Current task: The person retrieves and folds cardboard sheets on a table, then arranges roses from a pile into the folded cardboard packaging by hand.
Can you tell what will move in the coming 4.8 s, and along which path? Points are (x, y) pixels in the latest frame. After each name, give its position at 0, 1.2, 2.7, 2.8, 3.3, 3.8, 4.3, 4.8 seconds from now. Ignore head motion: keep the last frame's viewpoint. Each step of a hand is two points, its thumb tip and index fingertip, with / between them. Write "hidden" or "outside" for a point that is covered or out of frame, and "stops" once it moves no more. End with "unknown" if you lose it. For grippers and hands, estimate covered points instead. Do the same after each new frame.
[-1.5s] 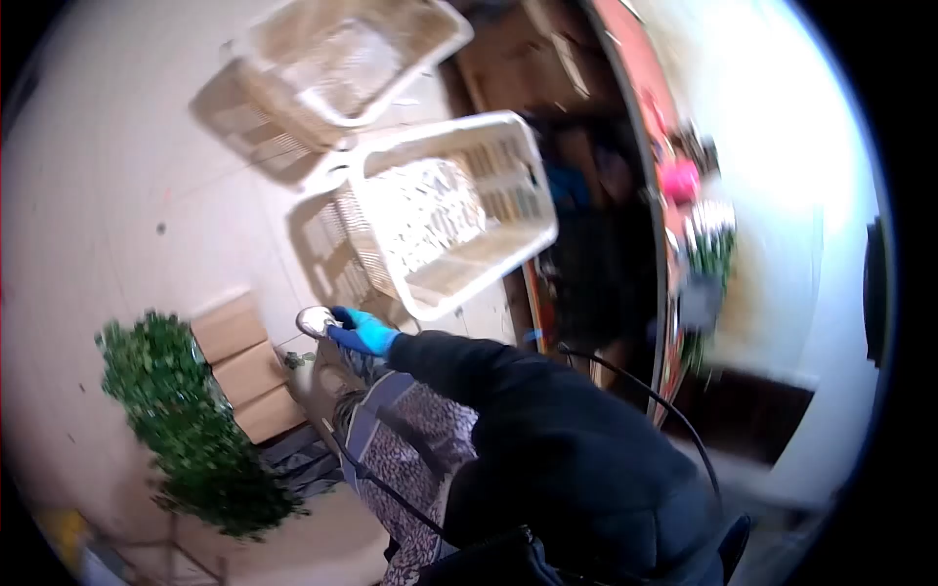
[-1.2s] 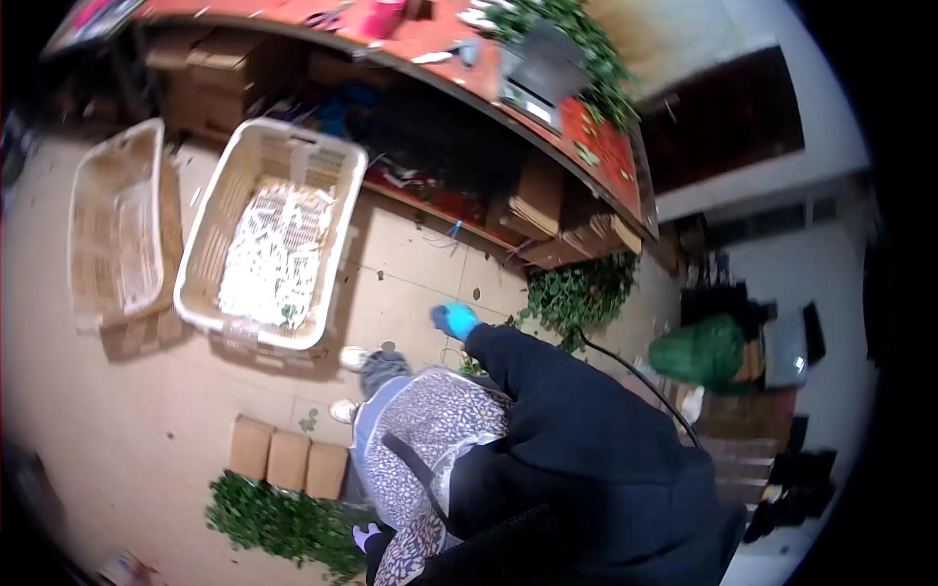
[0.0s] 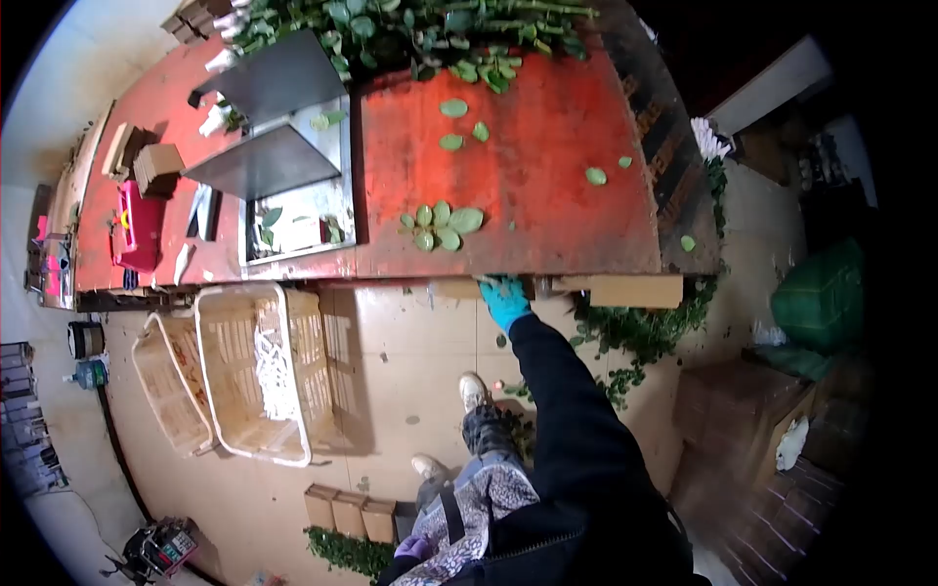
long corrugated cardboard sheet: (460, 289) (445, 294) (378, 416) (392, 450) (348, 555) (87, 264) (208, 103) (206, 117)
left hand: (426, 539)/(427, 538) (430, 530)/(432, 529) (392, 484)/(390, 476) (381, 503)/(377, 491) (331, 574)/(333, 559) (196, 408)/(211, 380) (173, 183)/(201, 164) (234, 342)/(257, 327)
right hand: (490, 293)/(482, 278) (485, 301)/(478, 281) (400, 502)/(395, 493) (411, 494)/(403, 495) (419, 505)/(422, 486) (187, 165)/(163, 135) (281, 149)/(276, 148) (275, 20)/(267, 24)

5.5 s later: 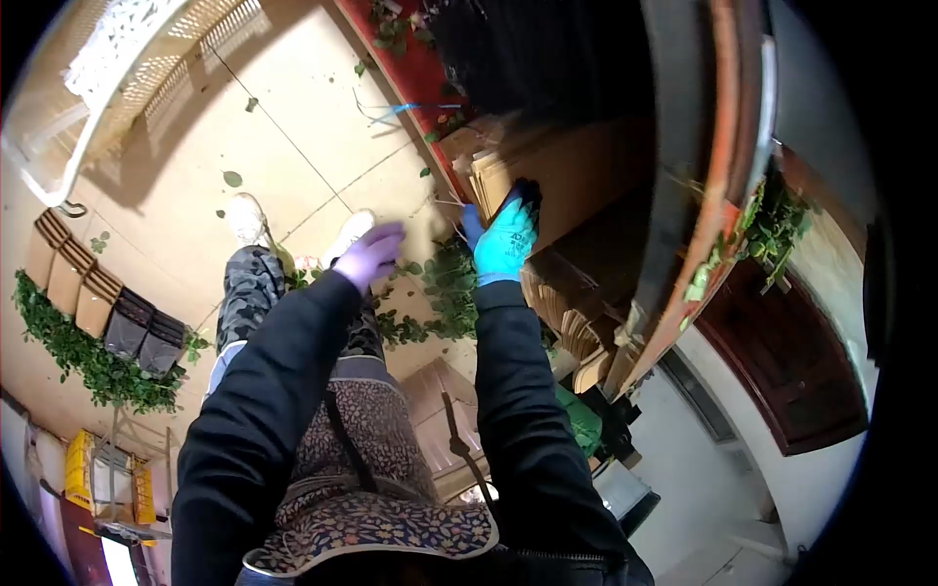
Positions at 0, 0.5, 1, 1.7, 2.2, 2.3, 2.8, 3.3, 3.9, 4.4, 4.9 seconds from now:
stack of long cardboard sheets: (554, 179) (547, 170) (553, 180) (575, 212) (585, 231) (587, 229) (572, 209) (582, 206) (587, 224) (581, 219) (594, 225)
left hand: (393, 238)/(400, 227) (465, 186)/(466, 149) (483, 211)/(478, 167) (542, 277)/(559, 240) (555, 309)/(569, 262) (514, 241)/(518, 201) (483, 228)/(486, 174) (513, 255)/(533, 213) (468, 211)/(447, 164) (505, 299)/(526, 244) (506, 301)/(536, 248)
right hand: (472, 211)/(518, 185) (477, 203)/(521, 180) (480, 219)/(519, 198) (510, 237)/(521, 227) (532, 271)/(535, 261) (549, 263)/(553, 254) (539, 251)/(552, 239) (539, 262)/(535, 240) (552, 258)/(568, 248) (545, 277)/(560, 267) (553, 289)/(561, 279)

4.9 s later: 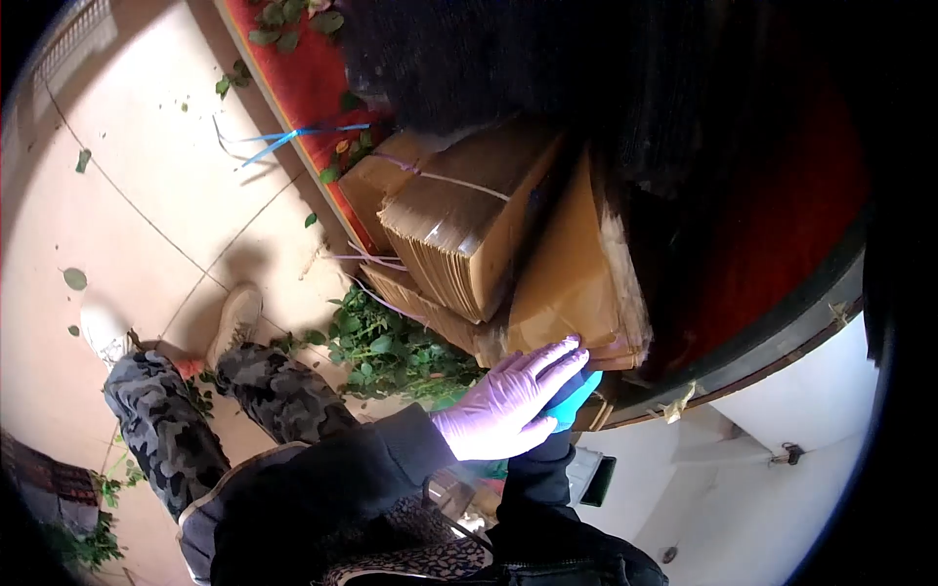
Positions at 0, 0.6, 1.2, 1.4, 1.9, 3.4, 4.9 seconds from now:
stack of long cardboard sheets: (577, 272) (544, 278) (535, 216) (536, 219) (532, 240) (528, 216) (536, 213)
left hand: (550, 420)/(581, 349) (525, 224)/(578, 217) (522, 185)/(578, 178) (537, 203)/(572, 180) (587, 260)/(609, 222) (528, 221)/(555, 189) (525, 232)/(551, 204)
right hand: (543, 356)/(546, 340) (540, 339)/(557, 321) (501, 339)/(549, 306) (505, 341)/(549, 306) (518, 361)/(561, 319) (494, 333)/(517, 294) (491, 319)/(521, 282)

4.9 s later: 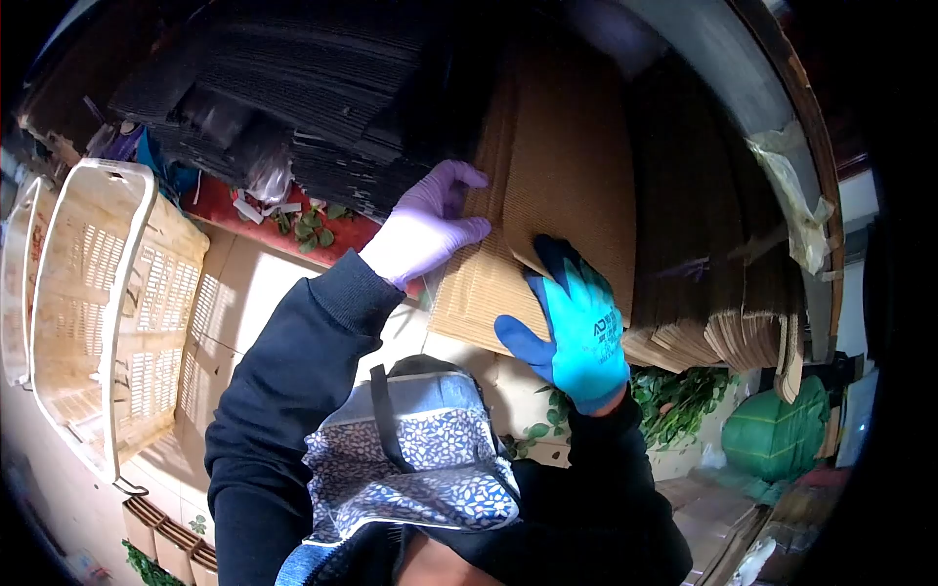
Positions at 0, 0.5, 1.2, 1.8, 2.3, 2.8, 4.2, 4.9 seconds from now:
stack of long cardboard sheets: (560, 190) (562, 192) (560, 202) (567, 224) stops
left hand: (482, 228)/(483, 185) (464, 235)/(482, 184) (486, 224)/(466, 157) (483, 225)/(457, 159) (479, 222)/(453, 160) (480, 222)/(453, 161) (508, 200)/(495, 154) (505, 211)/(499, 167)
right hand: (504, 325)/(532, 268) (504, 325)/(531, 274) (480, 363)/(481, 306) (483, 365)/(481, 314) (479, 372)/(476, 329) (468, 378)/(452, 340) (405, 435)/(386, 412) (395, 455)/(377, 431)

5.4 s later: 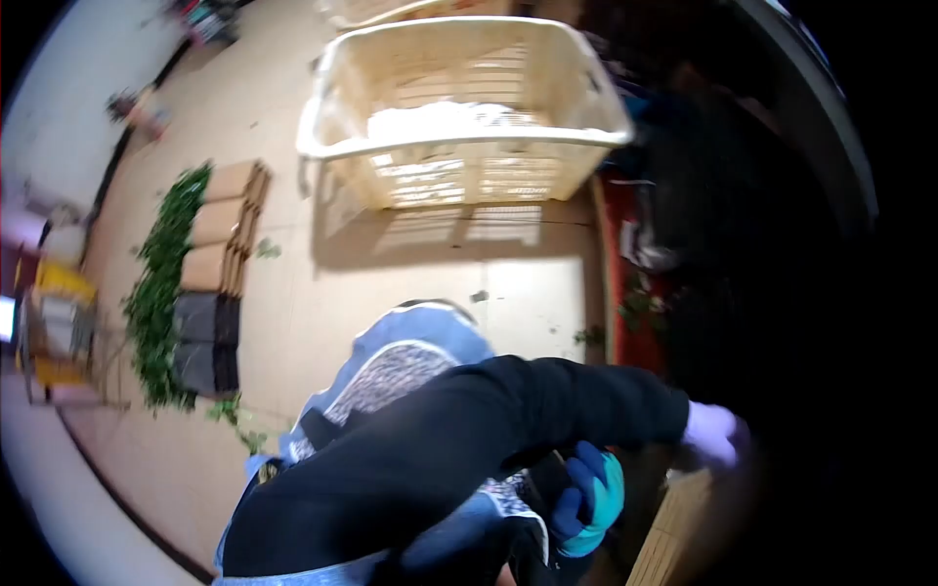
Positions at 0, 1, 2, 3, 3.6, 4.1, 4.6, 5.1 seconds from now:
stack of long cardboard sheets: (682, 530) (682, 530) (713, 518) (686, 531) stops
left hand: (728, 467)/(745, 445) (735, 479)/(744, 449) (738, 508)/(757, 466) (714, 488)/(740, 448) (590, 402)/(591, 415) (535, 361)/(542, 371) (462, 491)/(507, 459) unknown
right hand: (557, 490)/(570, 467) (678, 563)/(714, 550) (675, 552)/(701, 552) (682, 561)/(711, 561) (550, 417)/(522, 405) (527, 406)/(496, 394) (627, 437)/(569, 338) unknown

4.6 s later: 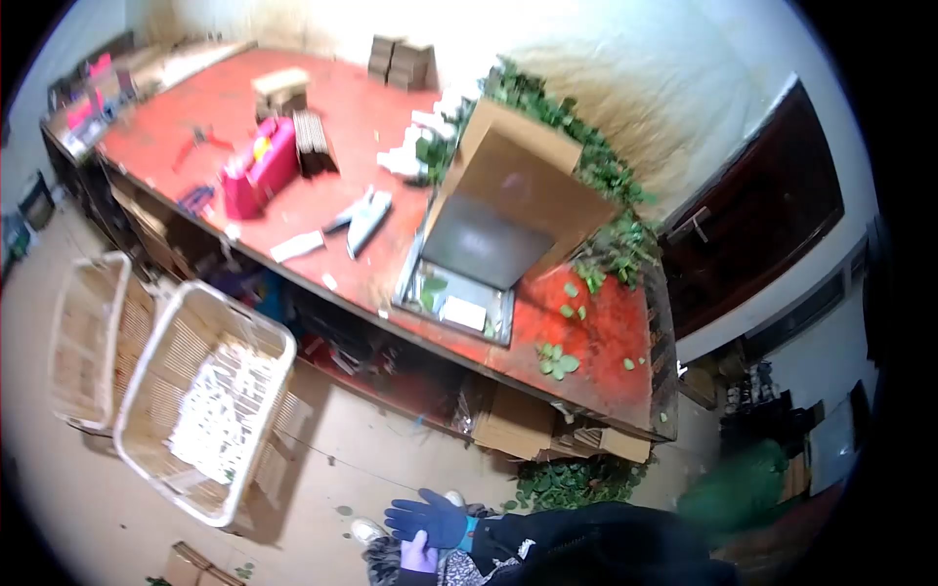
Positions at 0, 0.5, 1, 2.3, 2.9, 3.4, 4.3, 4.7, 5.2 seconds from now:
long corrugated cardboard sheet: (520, 179) (520, 179) (520, 179) (477, 238) (479, 252) (490, 250) (482, 230) (487, 237) (495, 250)
small cardboard piece: (321, 141) (321, 141) (321, 141) (328, 140) (394, 205) (447, 268) (442, 250) (444, 242) (444, 254)
left hand: (423, 530)/(419, 515) (466, 465)/(467, 434) (389, 249)/(389, 234) (348, 137)/(329, 111) (401, 172)/(406, 166) (439, 251)/(438, 256) (425, 237)/(417, 244) (444, 217)/(460, 214) (441, 233)/(453, 229)
right hand: (424, 493)/(393, 504) (562, 418)/(479, 402) (679, 166)/(654, 162) (465, 248)/(454, 217) (464, 257)/(454, 232) (474, 247)/(464, 232) (472, 242)/(455, 221) (477, 245)/(463, 228) (494, 141)/(495, 130)

